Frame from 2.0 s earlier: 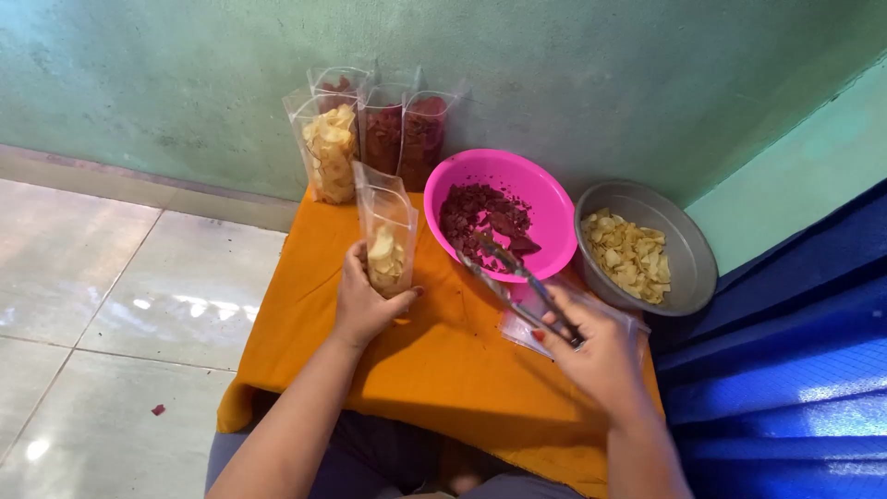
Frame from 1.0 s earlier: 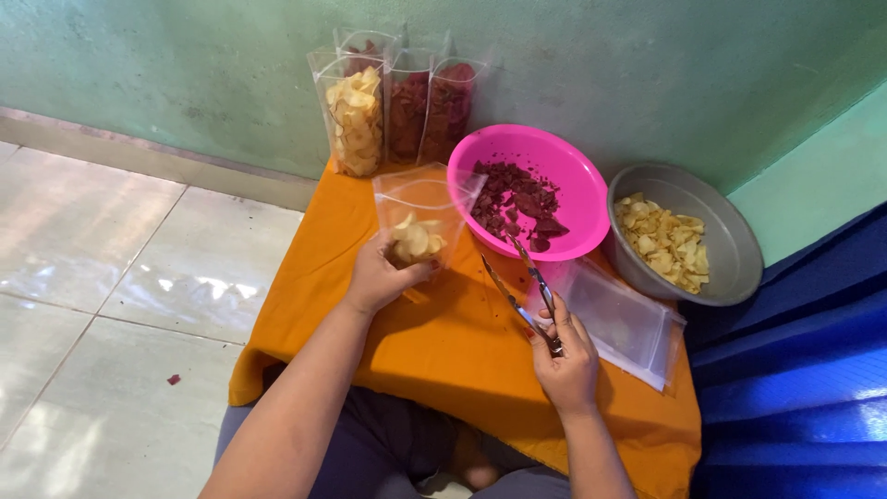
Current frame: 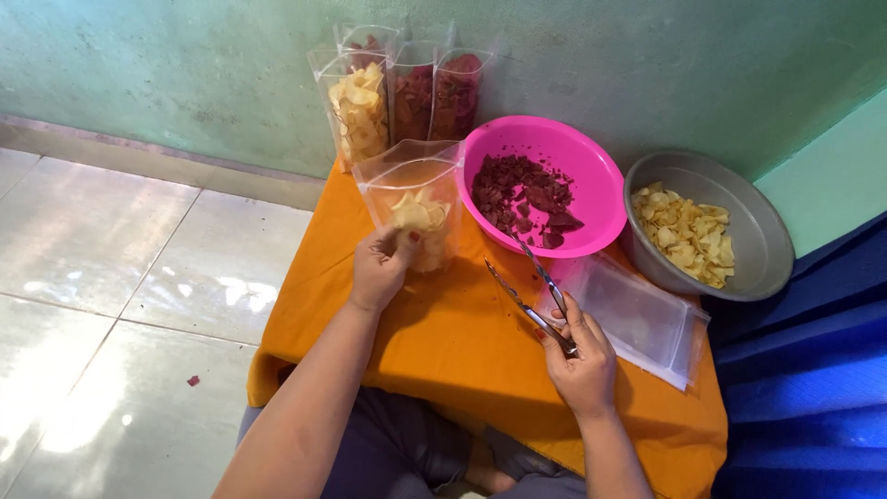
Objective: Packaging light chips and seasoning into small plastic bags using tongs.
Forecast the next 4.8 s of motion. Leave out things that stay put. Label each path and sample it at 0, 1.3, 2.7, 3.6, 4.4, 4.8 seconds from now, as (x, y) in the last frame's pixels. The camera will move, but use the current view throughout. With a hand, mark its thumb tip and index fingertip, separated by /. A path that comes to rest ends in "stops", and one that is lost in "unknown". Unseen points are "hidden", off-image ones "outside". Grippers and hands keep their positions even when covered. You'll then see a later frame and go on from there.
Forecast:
clear zip bag partly filled with yellow chips: (413, 204) (413, 206) (437, 211) (448, 210) (453, 219) (458, 221)
metal tongs: (538, 297) (529, 303) (553, 305) (695, 232) (658, 238) (607, 217)
yellow chip: hidden hidden hidden hidden (571, 179) (518, 197)
left hand: (415, 234)/(421, 227) (423, 249)/(411, 222) (433, 259)/(424, 221) (424, 247)/(414, 207) (415, 260)/(412, 212) (418, 258)/(417, 212)
right hand: (550, 330)/(565, 295) (550, 335)/(557, 298) (573, 340)/(579, 299) (720, 264)/(719, 266) (692, 290)/(695, 237) (704, 252)/(663, 207)

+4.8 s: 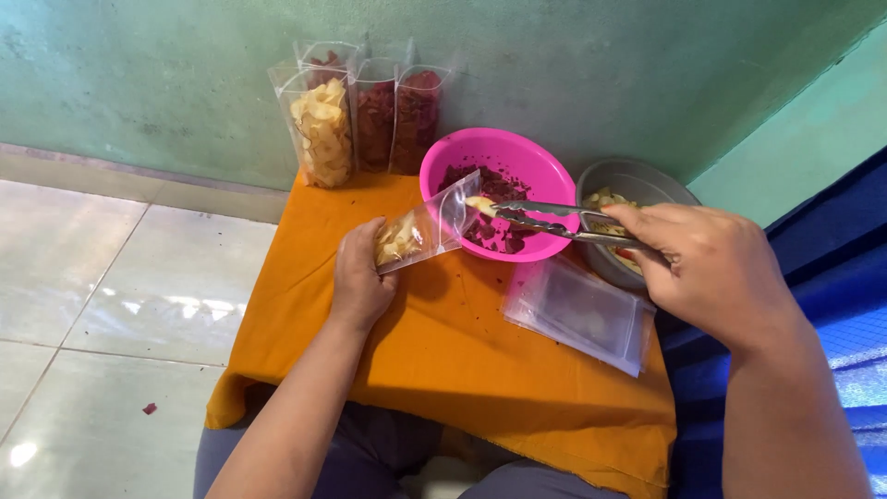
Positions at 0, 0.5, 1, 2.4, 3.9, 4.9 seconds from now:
clear zip bag partly filled with yellow chips: (424, 229) (432, 251) (427, 245) (397, 244) (411, 233) (416, 232)
metal tongs: (561, 222) (511, 222) (462, 218) (575, 333) (692, 253) (529, 254)
yellow chip: (481, 205) (441, 235) hidden hidden hidden hidden
left hand: (387, 266)/(384, 222) (413, 286)/(408, 247) (420, 279)/(406, 241) (404, 310)/(404, 215) (430, 280)/(383, 206) (430, 270)/(376, 203)
right hand: (646, 250)/(610, 212) (585, 225)/(533, 203) (522, 210)/(488, 207) (584, 356)/(605, 332) (714, 289)/(719, 268) (564, 288)/(555, 251)

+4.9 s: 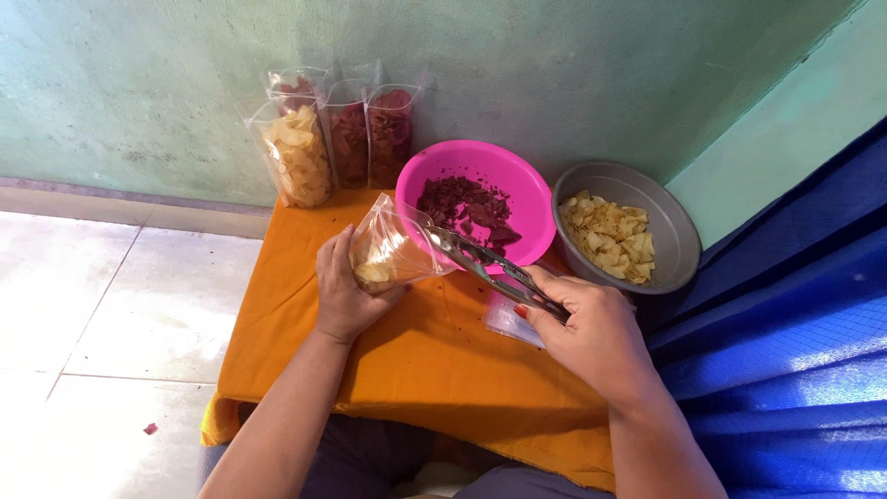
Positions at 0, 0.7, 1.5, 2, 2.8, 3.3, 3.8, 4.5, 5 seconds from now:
clear zip bag partly filled with yellow chips: (392, 249) (386, 237) (385, 233) (390, 237) (386, 243) (388, 244) (367, 234) (380, 256) (371, 249)
metal tongs: (496, 272) (546, 334) (517, 353) (552, 307) (490, 283) (492, 278) (480, 341) (464, 340) (463, 336)
yellow chip: hidden (468, 331) (471, 328) (470, 253) (420, 231) hidden hidden hidden hidden
left hand: (409, 284)/(350, 224) (402, 278)/(342, 224) (404, 279)/(345, 222) (407, 281)/(347, 226) (408, 281)/(347, 229) (404, 284)/(349, 227) (363, 281)/(371, 233) (364, 274)/(371, 251) (391, 281)/(375, 257)
right hand: (531, 304)/(521, 267) (586, 375)/(569, 322) (575, 378)/(549, 353) (576, 343)/(577, 304) (517, 313)/(511, 279) (514, 306)/(513, 270) (500, 373)/(507, 333) (492, 367)/(497, 337) (493, 367)/(497, 336)

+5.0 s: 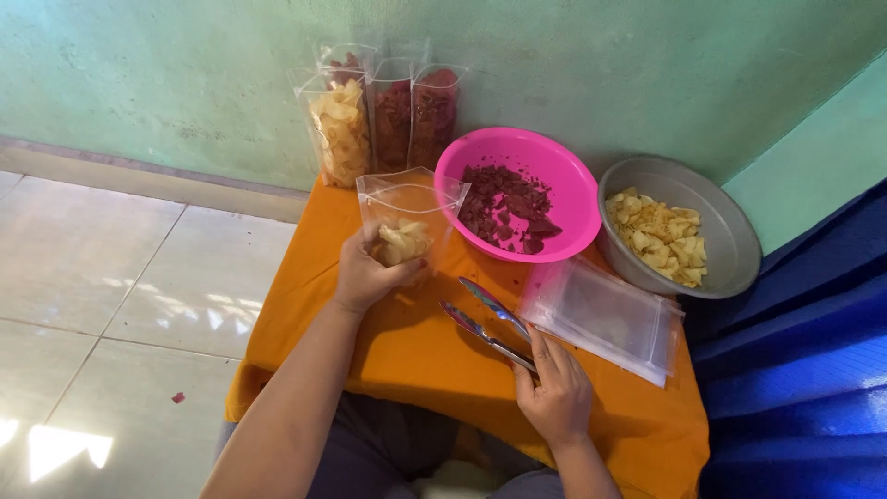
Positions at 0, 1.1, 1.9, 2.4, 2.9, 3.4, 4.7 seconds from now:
metal tongs: (495, 326) (492, 328) (490, 329) (490, 328) (491, 329) (599, 311) (680, 227)
right hand: (524, 361)/(531, 328) (523, 360)/(529, 327) (524, 362)/(528, 327) (524, 362)/(528, 328) (524, 363)/(528, 328) (601, 348)/(629, 315) (701, 259)/(715, 240)

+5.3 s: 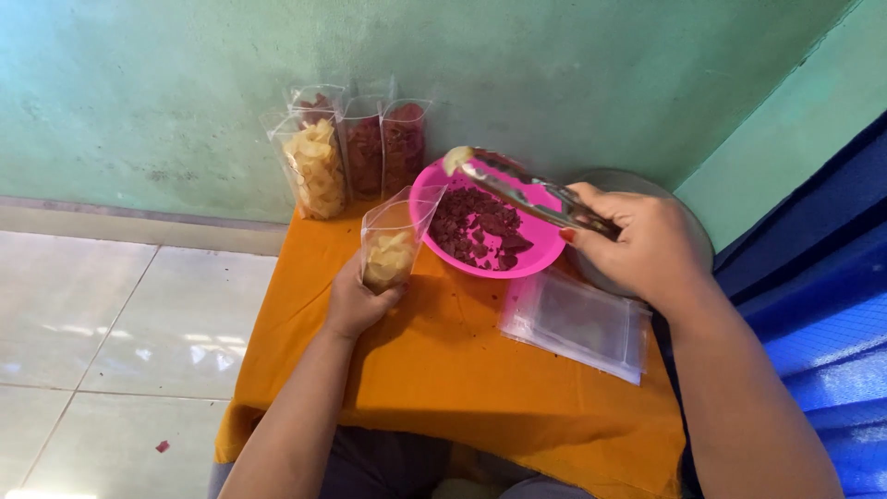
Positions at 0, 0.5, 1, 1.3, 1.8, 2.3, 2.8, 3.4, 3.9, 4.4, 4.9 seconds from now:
metal tongs: (538, 194) (479, 205) (484, 202) (508, 197) (647, 235) (636, 233) (579, 185) (472, 192) (652, 203) (684, 234) (677, 232)
yellow chip: (456, 159) (406, 192) hidden hidden hidden hidden hidden hidden hidden hidden hidden
yellow chip: hidden hidden hidden hidden hidden hidden (500, 149) (395, 187) hidden hidden hidden
right hand: (579, 236)/(571, 192) (523, 232)/(514, 198) (525, 231)/(515, 193) (550, 237)/(540, 192) (675, 264)/(684, 247) (665, 257)/(661, 248) (617, 219)/(611, 183) (514, 207)/(505, 181) (670, 241)/(669, 223) (710, 261)/(713, 261) (706, 252)/(710, 249)

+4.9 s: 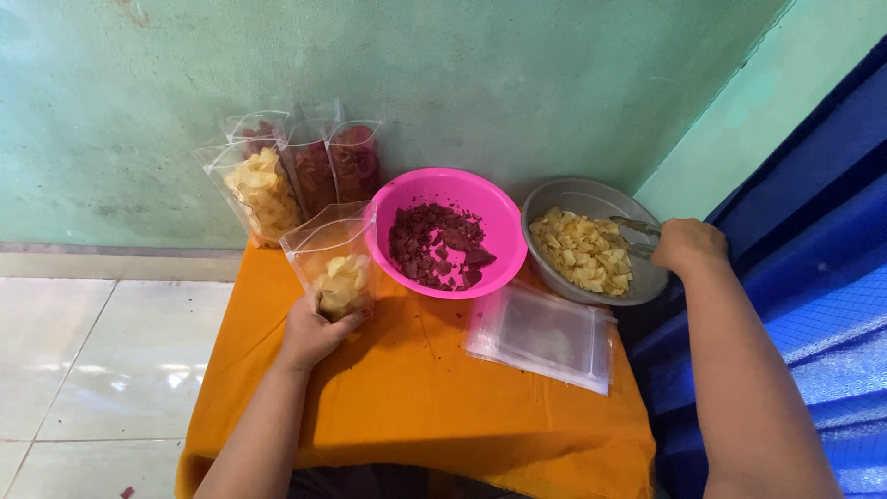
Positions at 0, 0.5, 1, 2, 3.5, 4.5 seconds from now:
clear zip bag partly filled with yellow chips: (334, 263) (334, 264) (344, 267) (348, 275) (343, 272) (337, 275)
metal tongs: (636, 236) (640, 243) (581, 220) (406, 212) (464, 340) (461, 343)
yellow chip: hidden (607, 222) (515, 183) (340, 238) hidden hidden
left hand: (366, 312)/(347, 287) (364, 312)/(347, 286) (364, 314)/(350, 289) (366, 321)/(350, 291) (345, 290)/(344, 262) (348, 290)/(342, 274)
right hand: (664, 255)/(669, 251) (665, 268)/(661, 259) (607, 256)/(609, 218) (461, 207)/(436, 188) (479, 368)/(490, 335) (484, 370)/(488, 334)

